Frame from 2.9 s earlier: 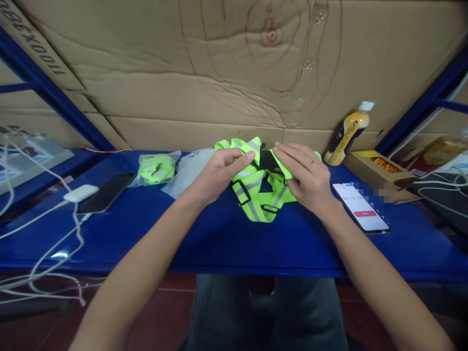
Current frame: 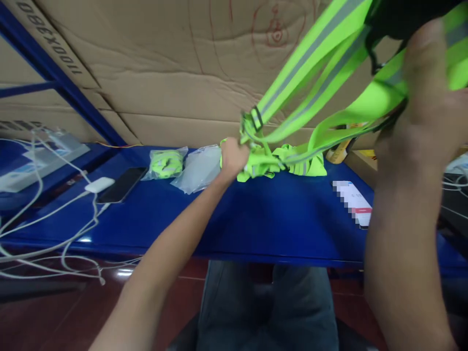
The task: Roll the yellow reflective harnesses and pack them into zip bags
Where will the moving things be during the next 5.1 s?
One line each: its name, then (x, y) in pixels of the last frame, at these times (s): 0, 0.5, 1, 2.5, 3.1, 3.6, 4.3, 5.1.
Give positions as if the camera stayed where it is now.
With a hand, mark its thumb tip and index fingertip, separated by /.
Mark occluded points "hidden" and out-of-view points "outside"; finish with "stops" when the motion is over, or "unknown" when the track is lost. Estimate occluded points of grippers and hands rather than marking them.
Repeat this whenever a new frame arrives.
yellow reflective harness: hidden (311, 107) (278, 172) (276, 176) (275, 177) (266, 184) (275, 186) (271, 183)
yellow reflective harness: hidden (250, 159) (241, 154) stops

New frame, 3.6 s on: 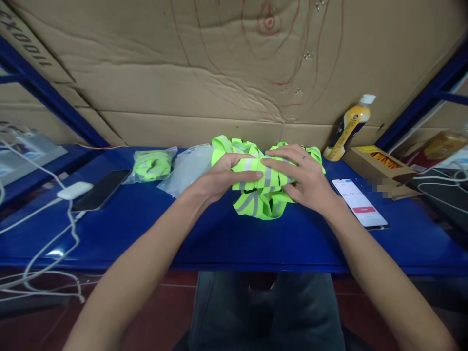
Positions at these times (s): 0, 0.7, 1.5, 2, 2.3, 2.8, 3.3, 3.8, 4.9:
yellow reflective harness: (262, 185) (272, 187) (268, 183) (259, 186) (259, 178) (268, 184) (267, 184) (266, 182) (267, 173)
left hand: (268, 177)/(262, 172) (270, 174)/(266, 176) (272, 195)/(275, 175) (263, 165)/(271, 175) (272, 183)/(265, 171) (281, 199)/(269, 168) (279, 170)/(273, 159) (282, 183)/(274, 171) (273, 157)/(272, 170)
right hand: (278, 180)/(259, 163) (279, 177)/(278, 170) (269, 197)/(266, 181) (276, 181)/(264, 170) (267, 189)/(266, 154) (263, 174)/(263, 172) (284, 157)/(265, 156) (283, 163)/(278, 136) (262, 173)/(275, 136)

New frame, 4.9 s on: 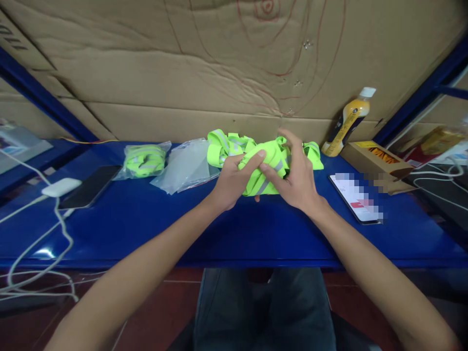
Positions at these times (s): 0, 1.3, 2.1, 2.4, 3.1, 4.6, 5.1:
yellow reflective harness: (265, 168) (261, 178) (264, 183) (268, 179) (271, 180) (266, 175) (263, 184)
left hand: (272, 151)/(270, 165) (259, 149)/(272, 169) (259, 175)/(253, 189) (267, 161)/(266, 181) (264, 180)/(266, 166) (275, 183)/(264, 153) (272, 164)/(267, 177)
right hand: (260, 168)/(274, 129) (273, 155)/(272, 170) (260, 161)/(265, 182) (272, 161)/(284, 180) (271, 151)/(267, 153) (264, 151)/(253, 162) (256, 180)/(250, 155)

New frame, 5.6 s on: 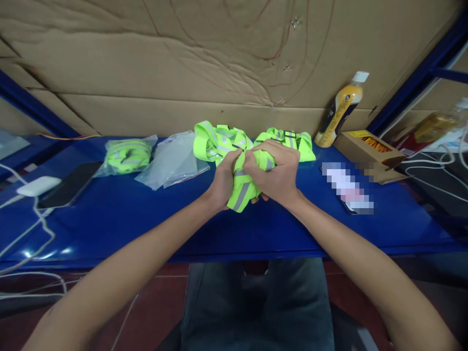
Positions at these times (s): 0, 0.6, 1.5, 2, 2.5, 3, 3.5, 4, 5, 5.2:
yellow reflective harness: (249, 178) (258, 169) (243, 174) (249, 173) (264, 154) (267, 151) (273, 150) (267, 149) (257, 161) (252, 160)
clear zip bag: (171, 160) (171, 160) (171, 160) (171, 160) (171, 160) (182, 110) (217, 145) (219, 164) (207, 170) (215, 167)
left hand: (241, 139)/(262, 169) (253, 156)/(265, 146) (241, 154)/(242, 163) (243, 146)/(249, 158) (206, 129)/(189, 124) (191, 119)/(183, 125) (236, 158)/(243, 156) (256, 182)/(250, 122) (248, 180)/(248, 149) (251, 180)/(235, 133)
right hand: (247, 153)/(251, 167) (261, 147)/(267, 162) (236, 162)/(242, 155) (234, 171)/(237, 150) (259, 146)/(268, 137) (265, 139)/(274, 131) (265, 144)/(275, 132) (261, 146)/(269, 133) (245, 162)/(251, 147) (245, 165)/(248, 152)

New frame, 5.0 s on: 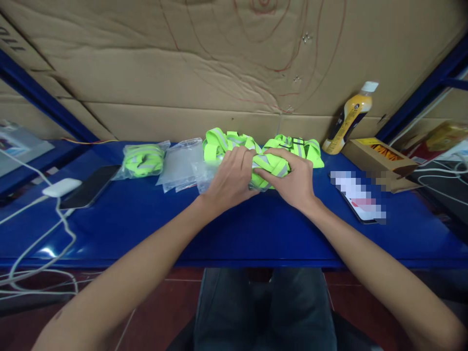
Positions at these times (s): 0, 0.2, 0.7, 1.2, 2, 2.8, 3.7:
yellow reflective harness: (268, 168) (264, 167) (268, 168) (265, 174) (256, 171) (256, 178) (228, 174)
clear zip bag: (219, 175) (227, 173) (225, 166) (222, 174) (222, 171) (229, 176) (228, 174)
left hand: (257, 186)/(259, 156) (260, 186)/(246, 140) (267, 193)/(265, 139) (262, 183)/(260, 160) (257, 176)/(253, 153) (261, 181)/(259, 160) (263, 186)/(263, 169)
right hand: (257, 169)/(262, 155) (257, 172)/(260, 159) (260, 162)/(273, 153) (258, 170)/(265, 159) (259, 168)/(259, 164) (254, 169)/(251, 165) (252, 188)/(255, 185)

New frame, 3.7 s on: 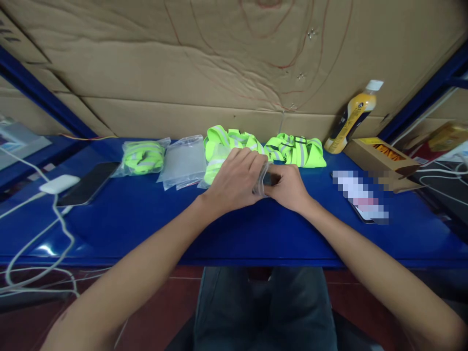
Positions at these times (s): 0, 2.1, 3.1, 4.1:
yellow reflective harness: (230, 172) hidden (148, 157) (152, 152)
clear zip bag: (230, 172) hidden (148, 155) (152, 151)
right hand: (254, 186)/(257, 183) (248, 170)/(248, 172) (247, 180)/(246, 184) (252, 173)/(250, 157)

